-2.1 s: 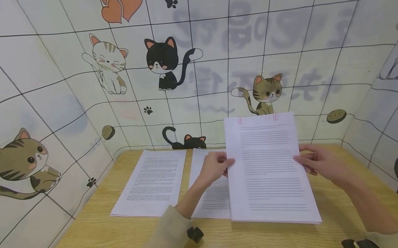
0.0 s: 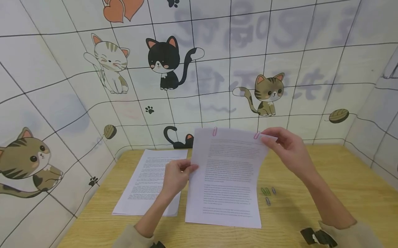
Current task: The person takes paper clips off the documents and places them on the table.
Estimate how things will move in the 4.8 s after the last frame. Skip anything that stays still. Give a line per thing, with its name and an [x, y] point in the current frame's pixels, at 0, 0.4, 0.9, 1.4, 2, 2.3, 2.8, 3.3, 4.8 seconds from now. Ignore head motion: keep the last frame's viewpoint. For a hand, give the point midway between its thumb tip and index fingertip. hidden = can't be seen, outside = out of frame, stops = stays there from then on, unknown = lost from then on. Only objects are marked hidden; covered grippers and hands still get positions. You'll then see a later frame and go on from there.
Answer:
pink paper clip: [256, 136] [259, 140] [259, 140] [275, 133] [272, 147] [270, 157] [269, 173] [269, 186] [271, 201]
pink paper clip: [215, 132] [218, 136] [218, 137] [211, 131] [206, 127] stops
right hand: [265, 139] [265, 140] [267, 138] [282, 131] [278, 145] [274, 156] [272, 172] [271, 185] [275, 189]

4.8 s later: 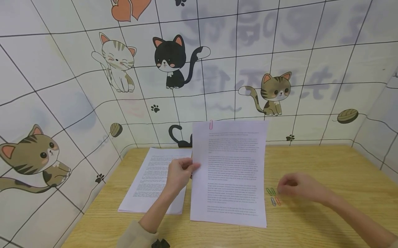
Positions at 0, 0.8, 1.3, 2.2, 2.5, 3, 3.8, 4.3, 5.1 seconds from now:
pink paper clip: [211, 125] [213, 126] [215, 126] [219, 129] [221, 130] [221, 131] [223, 125] [234, 122] [254, 139]
right hand: [281, 189] [279, 160] [269, 145] [239, 127] [229, 126] [225, 128] [228, 122] [238, 121] [259, 137]

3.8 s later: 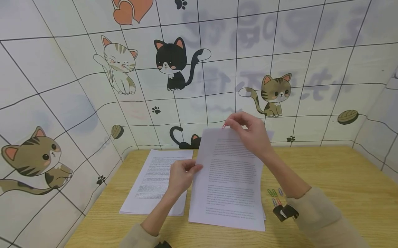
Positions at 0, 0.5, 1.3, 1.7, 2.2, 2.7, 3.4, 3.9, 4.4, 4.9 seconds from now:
pink paper clip: [225, 126] [235, 123] [255, 140] [267, 146] [278, 155] [283, 170] [284, 190] [284, 199] stops
right hand: [229, 123] [239, 122] [260, 138] [271, 145] [282, 154] [286, 170] [285, 190] [286, 197] [286, 197] [288, 183]

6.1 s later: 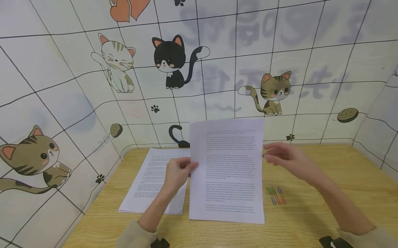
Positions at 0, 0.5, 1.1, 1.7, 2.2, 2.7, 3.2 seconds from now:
stack of printed white pages: [226, 169] [226, 168] [226, 164] [239, 159] [260, 153] [281, 155] hidden
left hand: [200, 164] [199, 163] [198, 161] [209, 160] [228, 158] [248, 158] unknown
right hand: [267, 154] [257, 160] [259, 162] [275, 154] [295, 147] [314, 145] unknown

